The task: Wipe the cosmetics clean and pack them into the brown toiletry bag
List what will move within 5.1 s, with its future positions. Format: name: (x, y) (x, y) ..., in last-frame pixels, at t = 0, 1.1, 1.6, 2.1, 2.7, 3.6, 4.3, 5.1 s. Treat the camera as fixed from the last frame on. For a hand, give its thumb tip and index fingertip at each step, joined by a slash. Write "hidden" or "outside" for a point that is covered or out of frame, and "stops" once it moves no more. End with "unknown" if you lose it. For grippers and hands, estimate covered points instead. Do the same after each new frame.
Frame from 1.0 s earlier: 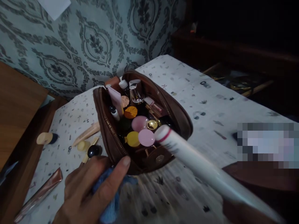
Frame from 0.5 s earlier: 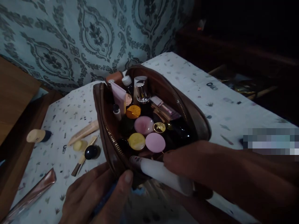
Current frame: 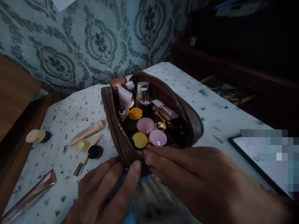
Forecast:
blue cloth: (122, 196) (116, 207) (89, 168) (91, 168) (73, 173) (66, 194) (67, 191) (71, 188)
small jar with black lid: (95, 152) (95, 152) (95, 152) (90, 164) (82, 185) (79, 199) (86, 185) (85, 188)
left hand: (124, 193)/(138, 165) (114, 187)/(123, 175) (88, 167)/(91, 151) (94, 164)/(95, 155) (77, 161)/(78, 161) (74, 180)/(79, 188) (68, 178)/(82, 167) (56, 169)/(78, 163)
right hand: (161, 163)/(147, 164) (143, 214)/outside (102, 185)/(94, 173) (92, 175)/(93, 150) (80, 200)/(83, 171) (75, 200)/(83, 191) outside/(89, 172) (77, 210)/(81, 177)

